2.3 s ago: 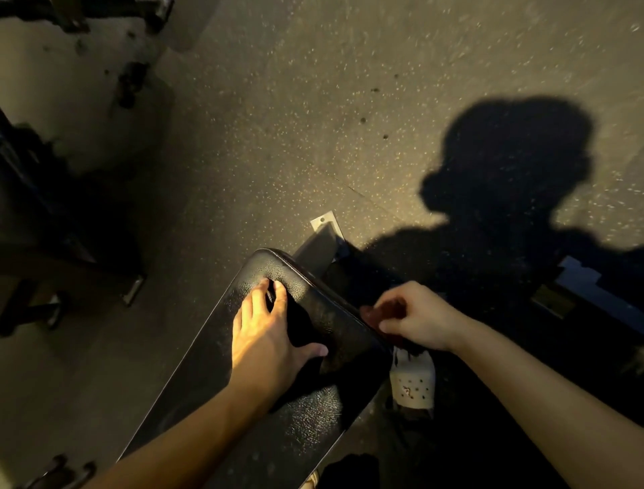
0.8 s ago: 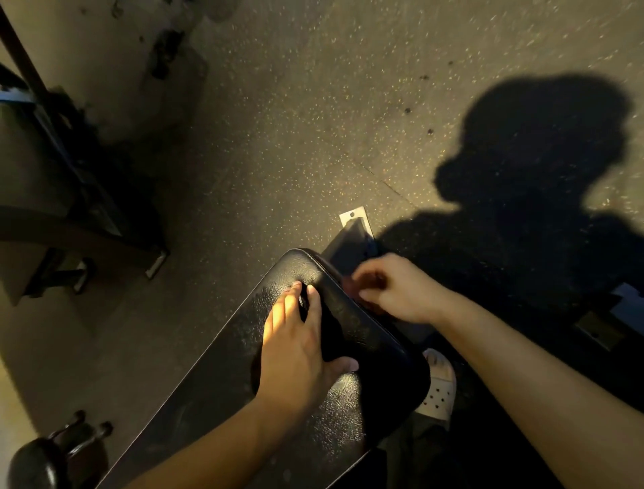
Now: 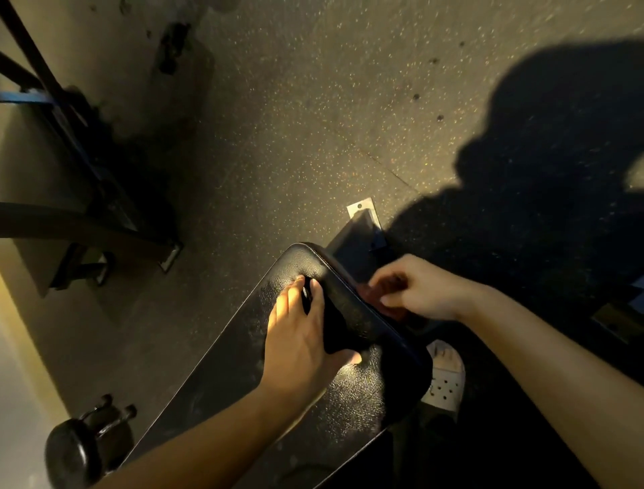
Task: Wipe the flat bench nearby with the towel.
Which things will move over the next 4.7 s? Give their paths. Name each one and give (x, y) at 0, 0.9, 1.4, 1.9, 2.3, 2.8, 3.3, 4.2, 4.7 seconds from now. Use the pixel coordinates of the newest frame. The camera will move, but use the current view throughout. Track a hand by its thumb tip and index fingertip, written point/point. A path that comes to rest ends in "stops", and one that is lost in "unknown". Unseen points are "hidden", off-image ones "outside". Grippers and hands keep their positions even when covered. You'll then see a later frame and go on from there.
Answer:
reddish-brown towel: (380, 297) (384, 297) (352, 261) (335, 254) (318, 230) (340, 242) (332, 236) (445, 335) (423, 327)
right hand: (376, 301)/(358, 298) (375, 298)/(361, 298) (356, 259)/(354, 251) (336, 262)/(332, 242) (297, 242)/(306, 228) (330, 242)/(331, 228) (329, 245)/(322, 228) (432, 331)/(418, 318) (407, 321)/(398, 314)

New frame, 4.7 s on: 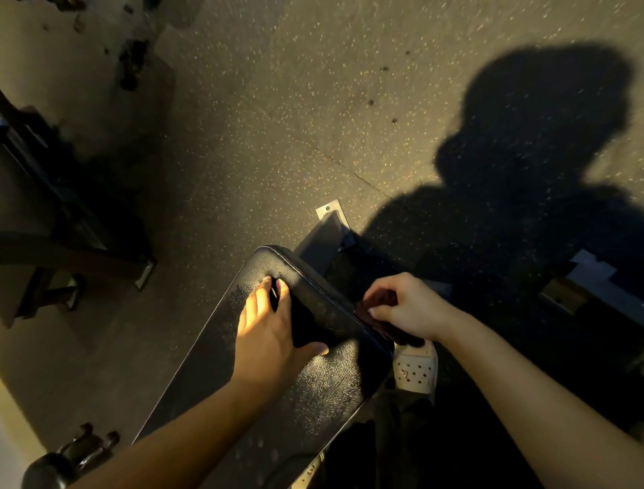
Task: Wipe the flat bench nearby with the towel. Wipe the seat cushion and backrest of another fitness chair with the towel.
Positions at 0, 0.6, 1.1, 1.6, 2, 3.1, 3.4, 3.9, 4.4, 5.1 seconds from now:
reddish-brown towel: (382, 314) (351, 295) (376, 296) (365, 306) (355, 277) (341, 413) hidden hidden hidden hidden
left hand: (330, 339)/(283, 275) (331, 338)/(282, 274) (330, 340)/(281, 276) (329, 337)/(280, 274) (330, 336)/(280, 274) (285, 368)/(286, 326) unknown
right hand: (368, 310)/(359, 304) (349, 296)/(341, 287) (372, 296)/(367, 285) (349, 287)/(345, 280) (339, 263)/(334, 253) (349, 391)/(332, 369) unknown

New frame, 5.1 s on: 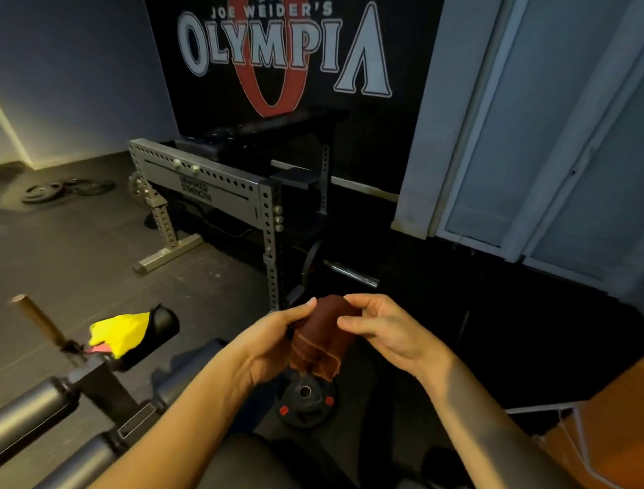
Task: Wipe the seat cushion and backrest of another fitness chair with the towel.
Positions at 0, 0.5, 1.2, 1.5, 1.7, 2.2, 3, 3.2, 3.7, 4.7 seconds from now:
reddish-brown towel: (322, 337) (417, 226) (440, 164) (420, 151) (407, 141) (398, 120) (371, 124) (363, 122) (333, 121) (296, 117)
left hand: (316, 302)/(329, 317) (408, 214)/(415, 221) (429, 163)/(433, 164) (409, 142)/(415, 142) (396, 125)/(399, 127) (405, 121)/(397, 117) (363, 107)/(359, 113) (354, 106)/(351, 111) (326, 109)/(325, 112) (282, 115)/(283, 112)
right hand: (337, 319)/(326, 310) (421, 214)/(414, 208) (443, 153)/(435, 161) (425, 142)/(421, 146) (417, 134)/(413, 139) (392, 115)/(388, 124) (372, 117)/(373, 114) (363, 111)/(363, 114) (330, 115)/(331, 116) (289, 106)/(290, 109)

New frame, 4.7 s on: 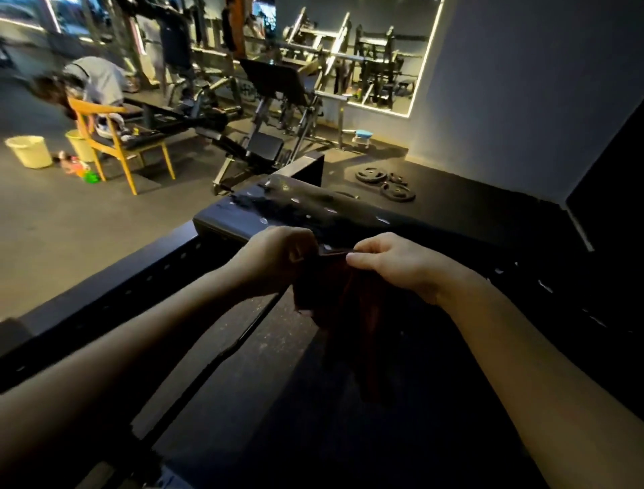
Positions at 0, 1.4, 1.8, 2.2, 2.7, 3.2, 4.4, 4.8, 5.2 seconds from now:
reddish-brown towel: (347, 308) (335, 223) (323, 208) (325, 212) (311, 240) (312, 237) (331, 219) (340, 225) (342, 238)
left hand: (309, 261)/(315, 256) (270, 189)/(274, 182) (259, 161)/(263, 163) unknown
right hand: (347, 256)/(343, 270) (400, 177)/(403, 189) (403, 176)/(401, 168) (395, 174)/(388, 177) (339, 199)/(333, 199) (342, 205)/(336, 197) (349, 190)/(343, 185) (360, 206)/(352, 200) (347, 229)/(350, 233)

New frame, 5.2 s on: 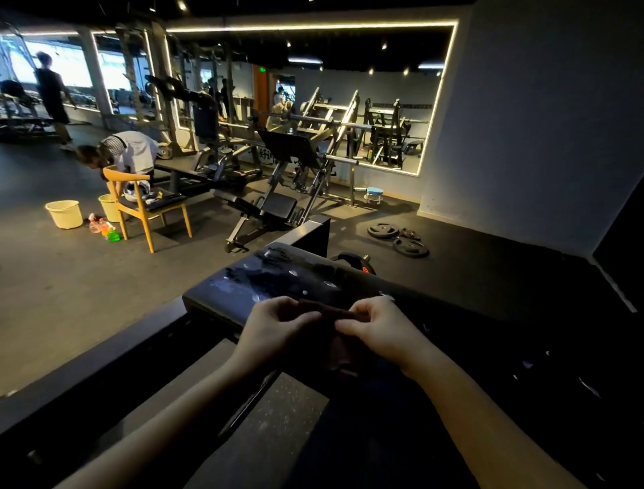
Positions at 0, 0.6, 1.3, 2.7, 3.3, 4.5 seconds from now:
reddish-brown towel: (330, 335) (297, 304) (285, 279) (293, 260) (234, 266) (274, 245)
left hand: (318, 312)/(316, 308) (283, 305)/(284, 295) (242, 303)/(226, 291) (228, 305)/(209, 281) (223, 306)/(206, 274) (220, 307)/(202, 288)
right hand: (336, 324)/(339, 327) (308, 302)/(301, 301) (288, 278)/(292, 277) (292, 257)/(296, 257) (237, 263)/(241, 264) (274, 243)/(279, 244)

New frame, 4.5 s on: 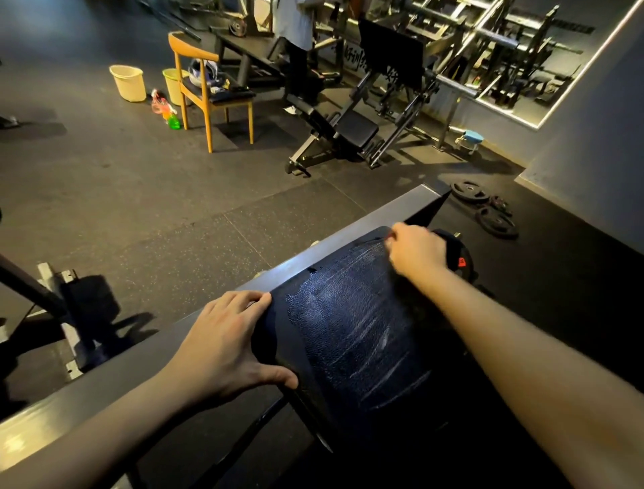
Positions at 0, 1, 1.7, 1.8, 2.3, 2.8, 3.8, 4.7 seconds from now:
reddish-brown towel: (388, 239) (398, 257) (344, 382) (427, 331) (446, 317) (404, 350) outside outside
left hand: (302, 386)/(270, 302) (300, 385)/(263, 310) (307, 400)/(268, 299) (305, 402)/(269, 300) (303, 282)/(299, 274) (301, 281)/(302, 275) outside/(413, 412) outside/(405, 447)
right hand: (392, 238)/(396, 239) (393, 256)/(398, 257) (340, 384)/(343, 372) (425, 323)/(430, 321) (444, 313)/(450, 313) (399, 347)/(400, 340) (524, 488)/(519, 473) outside

